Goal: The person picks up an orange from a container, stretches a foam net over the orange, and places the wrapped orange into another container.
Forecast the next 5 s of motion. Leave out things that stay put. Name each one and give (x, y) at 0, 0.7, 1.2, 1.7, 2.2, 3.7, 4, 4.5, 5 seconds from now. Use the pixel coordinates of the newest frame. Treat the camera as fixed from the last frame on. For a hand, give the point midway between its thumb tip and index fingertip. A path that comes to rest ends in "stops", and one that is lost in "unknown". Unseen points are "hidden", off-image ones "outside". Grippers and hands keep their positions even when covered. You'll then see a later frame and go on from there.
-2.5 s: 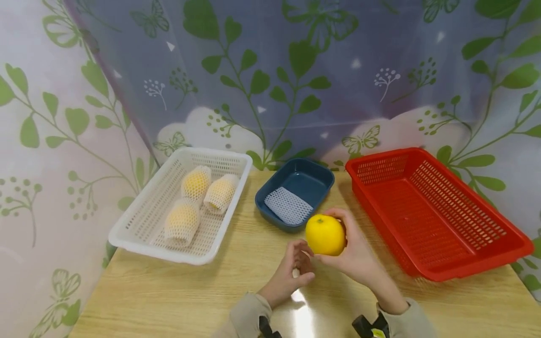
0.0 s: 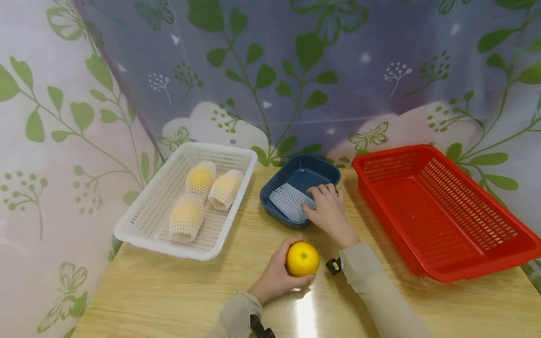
white foam net: (291, 202) (291, 199) (295, 190) (300, 184) (302, 186) (308, 217) (300, 243) (314, 259) (306, 249)
left hand: (306, 253) (307, 253) (308, 254) (303, 247) (282, 224) (289, 219) (287, 216) (294, 228) (283, 225)
right hand: (304, 197) (304, 197) (310, 192) (318, 192) (320, 199) (305, 215) (310, 220) (316, 222) (320, 228)

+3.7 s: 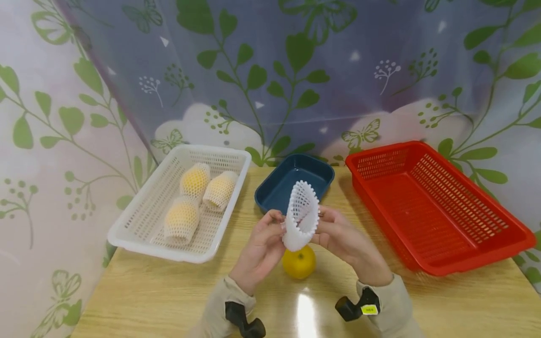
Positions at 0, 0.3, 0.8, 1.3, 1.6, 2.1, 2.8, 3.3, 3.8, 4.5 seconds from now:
orange: (298, 262) (298, 262) (298, 262) (298, 262) (298, 262) (298, 262) (297, 259) (297, 258) (299, 259) (290, 255)
white foam net: (302, 216) (294, 241) (309, 257) (301, 247) (302, 249) (298, 254) (298, 257) (298, 258) (299, 258) (291, 254)
left hand: (283, 218) (281, 216) (288, 227) (278, 224) (277, 231) (280, 237) (280, 239) (287, 243) (302, 254) (295, 250)
right hand: (299, 214) (304, 219) (310, 221) (314, 226) (316, 231) (312, 237) (311, 237) (311, 237) (310, 237) (300, 238)

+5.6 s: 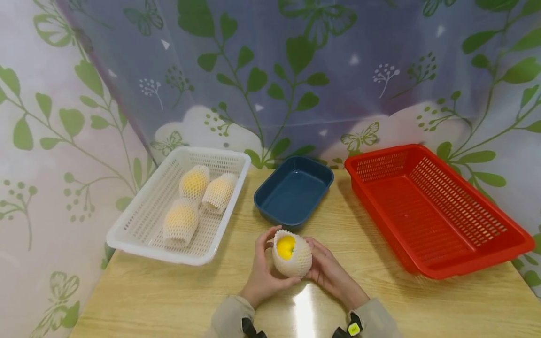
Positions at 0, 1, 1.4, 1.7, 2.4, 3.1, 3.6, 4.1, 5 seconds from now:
orange: (292, 256) (289, 257) (285, 255) (282, 253) (280, 249) (282, 250) (288, 251) (294, 247) (298, 246)
left hand: (289, 248) (294, 252) (289, 249) (286, 246) (282, 241) stops
right hand: (302, 238) (301, 242) (299, 243) (299, 242) (299, 245) (302, 245) (303, 242) (310, 241) (313, 238)

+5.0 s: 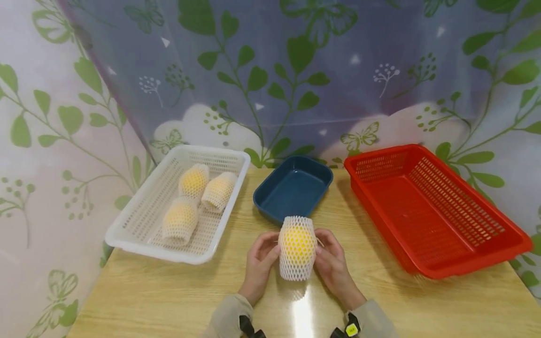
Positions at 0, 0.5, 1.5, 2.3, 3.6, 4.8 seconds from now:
orange: (298, 245) (296, 245) (286, 240) (276, 239) (201, 212) hidden
white foam net: (298, 248) (296, 248) (286, 241) (276, 243) (201, 215) hidden
left hand: (279, 237) (282, 238) (290, 233) (280, 230) (209, 207) unknown
right hand: (313, 237) (309, 237) (303, 237) (297, 227) (231, 219) unknown

